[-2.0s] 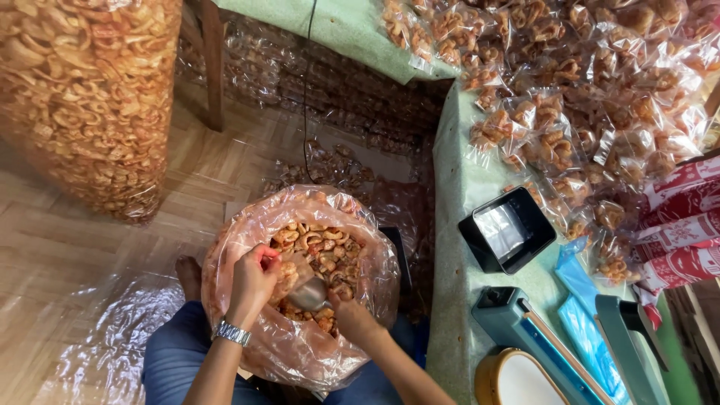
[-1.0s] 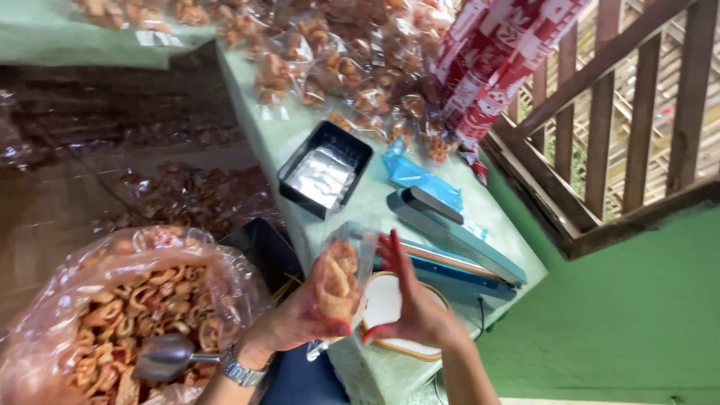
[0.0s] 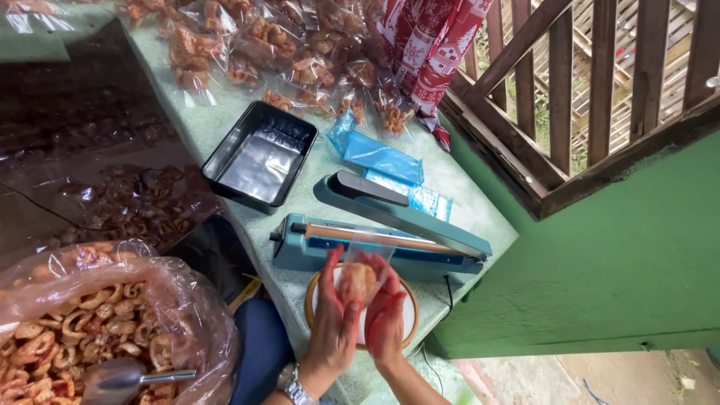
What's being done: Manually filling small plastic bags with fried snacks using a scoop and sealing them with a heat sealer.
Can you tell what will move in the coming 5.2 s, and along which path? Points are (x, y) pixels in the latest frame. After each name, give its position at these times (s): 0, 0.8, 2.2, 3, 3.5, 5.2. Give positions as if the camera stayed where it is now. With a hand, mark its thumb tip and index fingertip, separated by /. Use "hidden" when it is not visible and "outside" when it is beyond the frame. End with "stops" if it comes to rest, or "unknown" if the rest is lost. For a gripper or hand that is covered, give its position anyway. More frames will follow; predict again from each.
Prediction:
teal heat sealer: (386, 236) (386, 236) (386, 236) (380, 247) (383, 252) (394, 227)
left hand: (356, 300)/(337, 255) (362, 264)/(355, 243) (322, 224)/(324, 221) (317, 174)/(329, 210) (367, 289)/(348, 249) unknown
right hand: (400, 291)/(373, 260) (366, 270)/(366, 252) (374, 233)/(370, 230) (324, 177)/(333, 149) (310, 198)/(314, 211) (278, 185)/(278, 181)

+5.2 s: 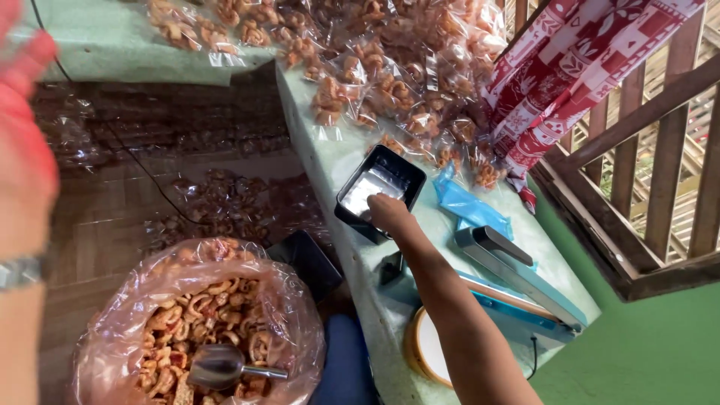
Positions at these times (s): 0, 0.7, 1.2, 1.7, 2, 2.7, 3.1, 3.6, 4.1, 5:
metal scoop: (219, 367) (219, 367) (219, 367) (219, 367) (219, 367) (201, 333) (194, 343) (194, 369) (206, 375) (212, 352)
small clear snack bag: hidden (368, 205) (229, 264) (146, 365) (112, 403) outside outside outside outside outside
right hand: (374, 215)/(374, 212) (366, 207)/(379, 209) (247, 274)/(244, 273) (161, 362)/(148, 360) (207, 343)/(212, 333) (235, 332)/(225, 314) (224, 335)/(212, 326) (224, 349)/(201, 354) (237, 367)/(221, 360) (244, 357)/(231, 346)

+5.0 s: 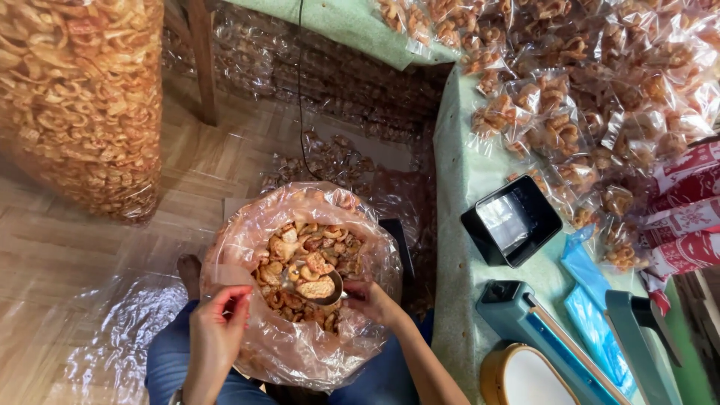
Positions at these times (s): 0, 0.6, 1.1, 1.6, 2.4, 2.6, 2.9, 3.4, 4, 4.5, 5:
metal scoop: (321, 287) (338, 305) (341, 289) (342, 270) (342, 269) (342, 268) (337, 270) (332, 283) (301, 290) stops
small clear snack bag: (234, 281) (287, 309) (289, 293) (291, 277) (324, 276) (325, 274) (325, 281) (298, 271) (343, 264) (428, 307) (576, 369)
left hand: (248, 306)/(250, 291) (294, 290)/(327, 263) (320, 281)/(330, 283) (285, 271)/(286, 266) (313, 270)/(312, 269) (314, 269)/(312, 268) (322, 270)/(318, 268) (290, 260)/(289, 258) (319, 241)/(306, 215) (418, 350)/(439, 317) outside/(563, 318)
right hand: (344, 304)/(336, 290) (367, 312)/(359, 297) (366, 307)/(360, 292) (376, 297)/(369, 279) (374, 281)/(375, 281) (373, 284)/(374, 285) (364, 279)/(364, 284) (369, 299)/(361, 297) (360, 275)/(364, 272) (450, 292)/(453, 289) (544, 401)/(654, 385)

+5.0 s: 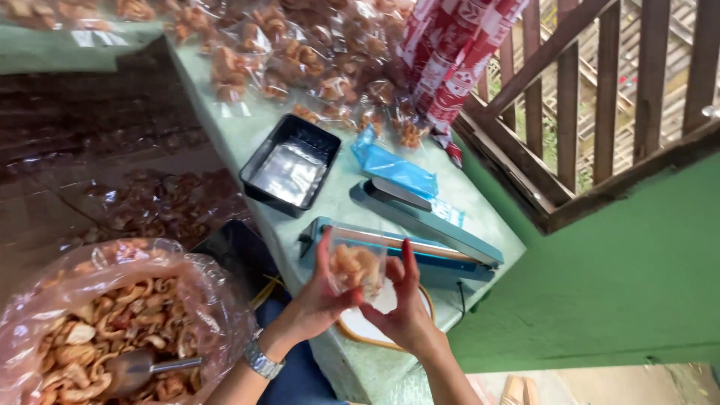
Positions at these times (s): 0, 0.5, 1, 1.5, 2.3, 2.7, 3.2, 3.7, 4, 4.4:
small clear snack bag: (356, 267) (378, 267) (379, 270) (389, 290) (396, 293) (371, 295) (371, 277) (374, 270) (389, 277) (391, 282)
left hand: (361, 302)/(336, 231) (361, 272)/(364, 245) (374, 291)/(363, 255) (409, 327)/(365, 258) (381, 281)/(378, 274) (355, 241)/(343, 234) (348, 225)/(341, 222) (381, 297)/(369, 244) (394, 291)/(376, 247) (402, 302)/(383, 252)
right hand: (355, 308)/(401, 241) (389, 287)/(390, 251) (416, 286)/(386, 261) (413, 306)/(387, 268) (437, 295)/(443, 298) (397, 251)/(395, 248) (392, 232)/(391, 235) (430, 263)/(416, 249) (433, 280)/(395, 259) (428, 285)/(394, 262)

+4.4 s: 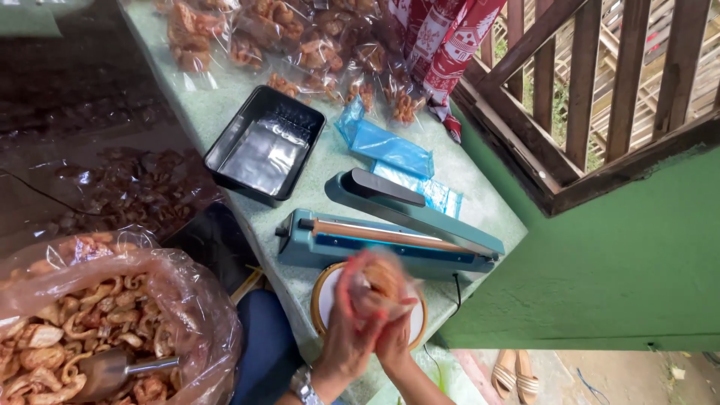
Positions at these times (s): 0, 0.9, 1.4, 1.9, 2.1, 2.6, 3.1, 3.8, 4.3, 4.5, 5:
small clear snack bag: (377, 285) (370, 281) (380, 275) (378, 273) (370, 280) (371, 282) (360, 312) (353, 272) (360, 271) (360, 271) (364, 266)
left hand: (385, 315)/(366, 252) (387, 312)/(357, 244) (381, 292)/(374, 240) (377, 265)/(371, 259) (375, 266)/(366, 259) (381, 271)/(370, 266) (347, 252)/(332, 248) (337, 223)/(336, 220) (342, 177)/(348, 208) (343, 168)/(348, 201) (364, 278)/(349, 244)
right hand: (419, 285)/(382, 258) (415, 298)/(377, 266) (405, 281)/(392, 259) (392, 272)/(390, 266) (388, 275)/(385, 265) (385, 277)/(383, 267) (395, 265)/(398, 263) (378, 225)/(377, 223) (417, 134)/(416, 107) (338, 165)/(355, 136) (321, 184)/(330, 198)

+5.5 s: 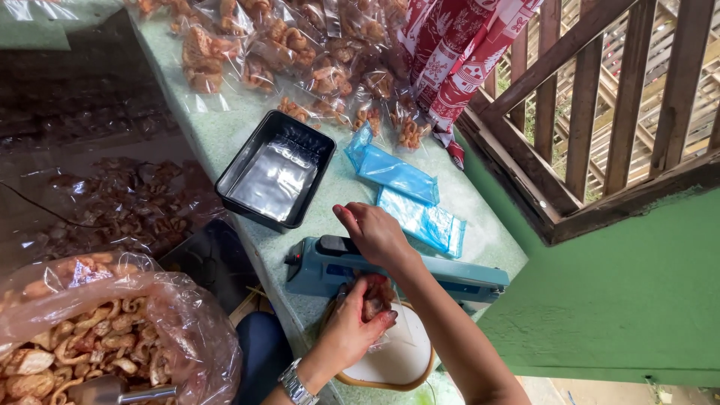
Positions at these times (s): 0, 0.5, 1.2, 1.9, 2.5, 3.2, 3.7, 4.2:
metal scoop: (100, 393) (100, 393) (100, 393) (100, 393) (100, 393) (125, 358) (107, 367) (114, 395)
small clear snack bag: (377, 298) (376, 288) (271, 341) hidden hidden hidden hidden hidden
small clear snack bag: hidden hidden hidden (281, 180) (90, 278) outside outside outside
teal heat sealer: (399, 270) (398, 268) (411, 244) stops
left hand: (392, 317)/(391, 292) (388, 311)/(383, 288) (276, 380)/(278, 334) (158, 285)/(108, 231) (105, 291)/(105, 294) outside outside outside
right hand: (338, 210)/(350, 229) (339, 203)/(357, 226) (315, 294)/(294, 285) (294, 192)/(298, 196) (141, 286)/(148, 281) (173, 341)/(175, 336) (167, 341)/(141, 334) (148, 381)/(140, 374)

